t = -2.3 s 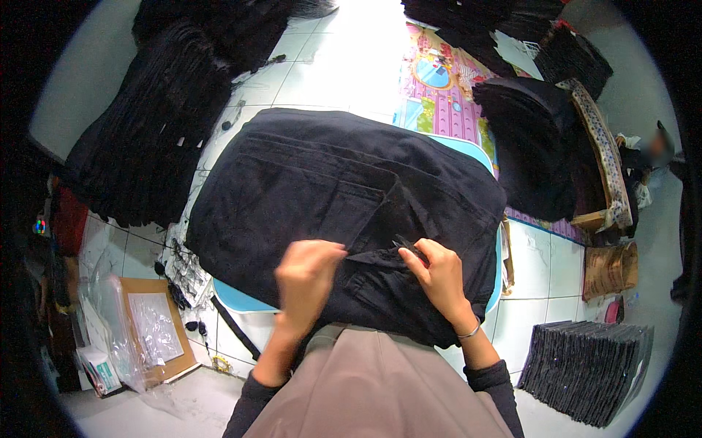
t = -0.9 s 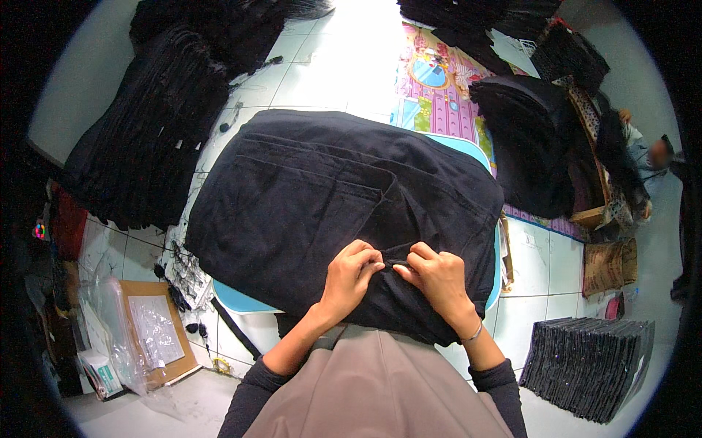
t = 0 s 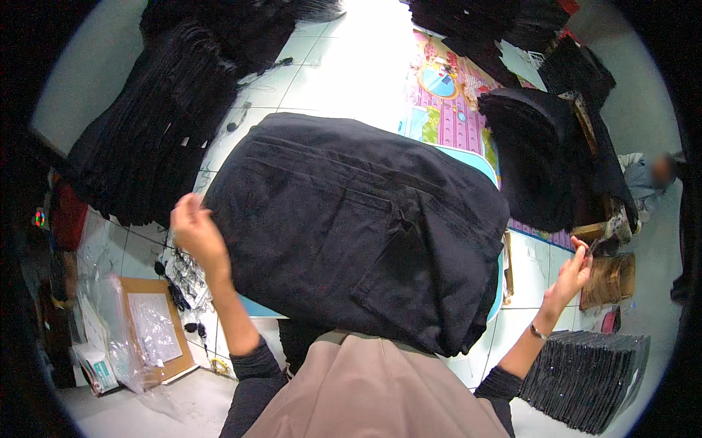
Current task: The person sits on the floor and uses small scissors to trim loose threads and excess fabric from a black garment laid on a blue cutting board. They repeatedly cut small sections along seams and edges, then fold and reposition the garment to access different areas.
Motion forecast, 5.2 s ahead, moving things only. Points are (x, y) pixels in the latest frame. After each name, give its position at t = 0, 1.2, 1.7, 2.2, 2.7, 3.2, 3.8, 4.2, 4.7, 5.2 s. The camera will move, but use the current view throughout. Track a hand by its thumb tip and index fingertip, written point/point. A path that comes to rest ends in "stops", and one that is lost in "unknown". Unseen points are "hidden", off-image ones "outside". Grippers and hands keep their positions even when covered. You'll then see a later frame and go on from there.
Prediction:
small red-handled thread snips: (589, 247) (399, 266) (440, 256) (414, 272) (403, 271) (434, 249) (426, 257) (436, 254) (431, 296) (438, 288)
left hand: (204, 204)/(198, 197) (356, 266)/(366, 251) (381, 264)/(379, 251) (380, 269)/(381, 266) (377, 262)/(378, 260) (401, 254)/(410, 244) (387, 239)/(392, 234) (168, 227)/(152, 216) (366, 290)/(369, 279) (397, 288)/(394, 283)
right hand: (577, 241)/(574, 234) (405, 264)/(398, 252) (424, 252)/(426, 249) (407, 277)/(424, 275) (395, 275)/(417, 275) (434, 242)/(434, 252) (420, 262)/(434, 259) (423, 252)/(428, 239) (436, 297)/(431, 287) (422, 292)/(438, 285)

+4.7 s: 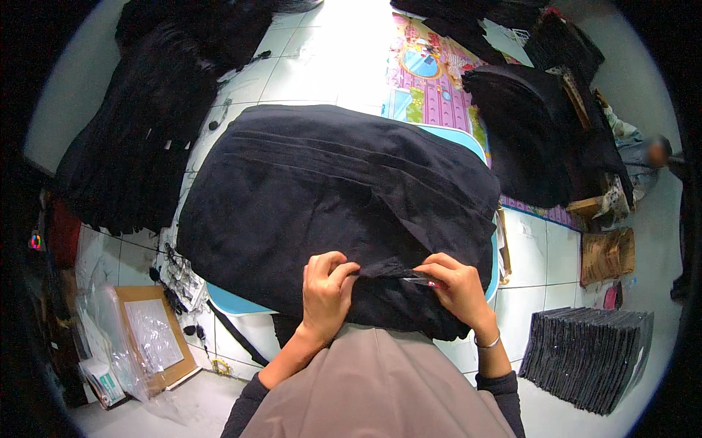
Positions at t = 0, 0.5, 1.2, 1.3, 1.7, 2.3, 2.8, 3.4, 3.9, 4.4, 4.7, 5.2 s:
small red-handled thread snips: (423, 280) (430, 271) (406, 270) (406, 268) (434, 274) (490, 238) (524, 212) (406, 224) (405, 225) (405, 223) (404, 222) (332, 192)
stack of black garments: (339, 217) (341, 217) (340, 216) (340, 216) (339, 216) (337, 214) (351, 216) (367, 218) stops
left hand: (356, 278)/(357, 267) (387, 275)/(384, 269) (384, 270)/(383, 265) (384, 271)/(384, 267) (139, 255)/(116, 253) (199, 232)/(194, 229) (253, 304)/(243, 294) (308, 248)/(306, 250) (140, 206)/(136, 200) (300, 167)/(309, 160) (240, 170)/(244, 166) (261, 179)/(264, 179)
right hand: (428, 281)/(423, 271) (414, 277)/(430, 269) (400, 276)/(423, 273) (398, 276)/(421, 272) (410, 283)/(424, 265) (506, 238)/(504, 239) (512, 215)/(524, 190) (407, 223)/(406, 209) (405, 224)/(403, 210) (406, 224)/(403, 210) (401, 219)/(400, 206) (342, 198)/(339, 189)

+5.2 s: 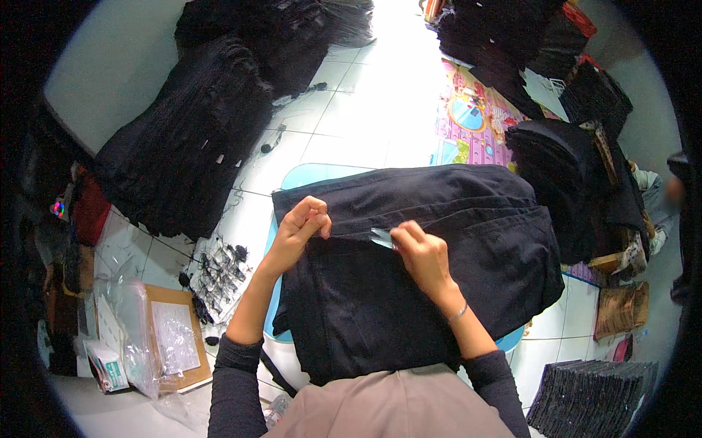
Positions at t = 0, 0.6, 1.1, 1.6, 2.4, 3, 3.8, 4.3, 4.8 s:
small red-handled thread snips: (387, 239) (395, 264) (397, 262) (363, 178) (322, 181) (422, 248) (412, 242) (437, 271) (437, 271)
left hand: (326, 217)/(328, 218) (329, 246)/(331, 246) (200, 233)/(205, 234) (204, 285)/(186, 273) (304, 232)/(294, 219) (366, 228)/(360, 227) (399, 221)/(391, 223) (399, 216)/(393, 219) (392, 208)/(389, 209)
right hand: (395, 246)/(394, 237) (389, 269)/(408, 269) (386, 268)/(403, 261) (366, 192)/(364, 180) (328, 185)/(335, 181) (406, 252)/(421, 243) (404, 237)/(414, 243) (481, 371)/(459, 291) (478, 413)/(482, 348)

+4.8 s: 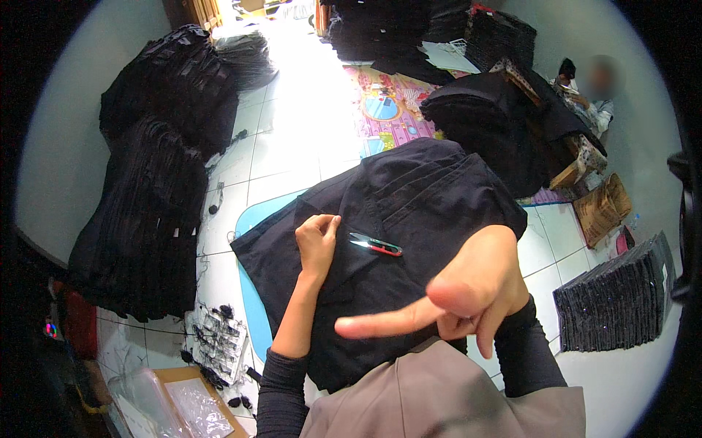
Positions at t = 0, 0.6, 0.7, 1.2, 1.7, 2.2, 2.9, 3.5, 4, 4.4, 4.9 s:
small red-handled thread snips: (376, 245) (379, 231) (368, 212) (361, 238) (349, 235) (347, 233) (365, 236) (355, 274) (363, 255) (347, 262) (340, 260)
left hand: (336, 217)/(334, 218) (320, 217)/(317, 214) (325, 223)/(324, 217) (333, 230)/(335, 225) (334, 227)/(334, 223) (330, 226)/(333, 221) (326, 218)/(326, 213) (301, 253)/(302, 248) (337, 269)/(336, 261) (327, 262)/(327, 257) (321, 264)/(320, 258)
right hand: (484, 354)/(411, 277) (379, 237)/(374, 227) (371, 226)/(370, 217) (350, 234)/(366, 241) (343, 238)/(361, 240) (340, 237)/(358, 241) (355, 240)/(366, 233) (360, 271)/(356, 262) (351, 257)/(368, 258) (344, 269)/(364, 265) (336, 268)/(358, 264)

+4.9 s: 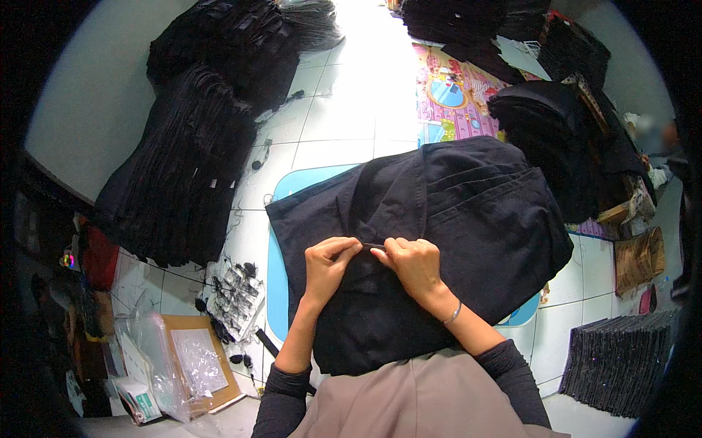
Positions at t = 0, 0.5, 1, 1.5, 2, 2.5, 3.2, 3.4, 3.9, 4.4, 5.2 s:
small red-handled thread snips: (377, 246) (381, 250) (389, 245) (338, 188) (308, 188) (436, 239) (412, 233) (400, 230) (401, 227) (406, 228) (395, 224)
left hand: (356, 246)/(357, 240) (248, 233)/(253, 232) (296, 224)/(288, 204) (278, 208)/(262, 204) (266, 210)/(260, 207) (301, 203)/(300, 202) (382, 213)/(387, 207) (379, 210)/(383, 205) (374, 203)/(377, 200) (382, 207)/(381, 204) (365, 191)/(370, 194)
right hand: (371, 254)/(394, 254) (371, 252)/(393, 251) (390, 253)/(393, 240) (344, 196)/(334, 186) (311, 193)/(316, 187) (420, 243)/(431, 234) (402, 230)/(417, 240) (396, 230)/(413, 242) (395, 227)/(413, 238) (398, 226)/(415, 240) (389, 228)/(409, 236)

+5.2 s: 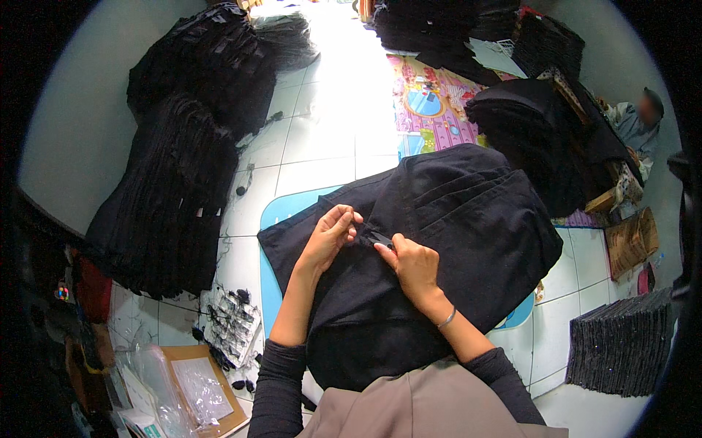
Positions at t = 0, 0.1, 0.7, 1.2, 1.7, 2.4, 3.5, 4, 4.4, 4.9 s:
small red-handled thread snips: (382, 241) (382, 241) (382, 280) (389, 277) (372, 274) (362, 266) (522, 294) (323, 217) (294, 211) (295, 210)
left hand: (349, 212)/(355, 214) (350, 213)/(355, 213) (340, 238)/(338, 233) (348, 269)/(344, 254) (349, 268)/(348, 263) (345, 267)/(344, 263) (243, 273)/(233, 259) (238, 233)/(239, 233) (230, 240)/(214, 248) (239, 235)/(224, 233)
right hand: (376, 246)/(397, 252) (374, 245)/(395, 250) (386, 277)/(386, 275) (387, 278)/(388, 273) (367, 281)/(388, 281) (357, 273)/(377, 272) (513, 278)/(500, 277) (329, 223)/(328, 218) (299, 214)/(302, 210) (302, 210)/(305, 209)

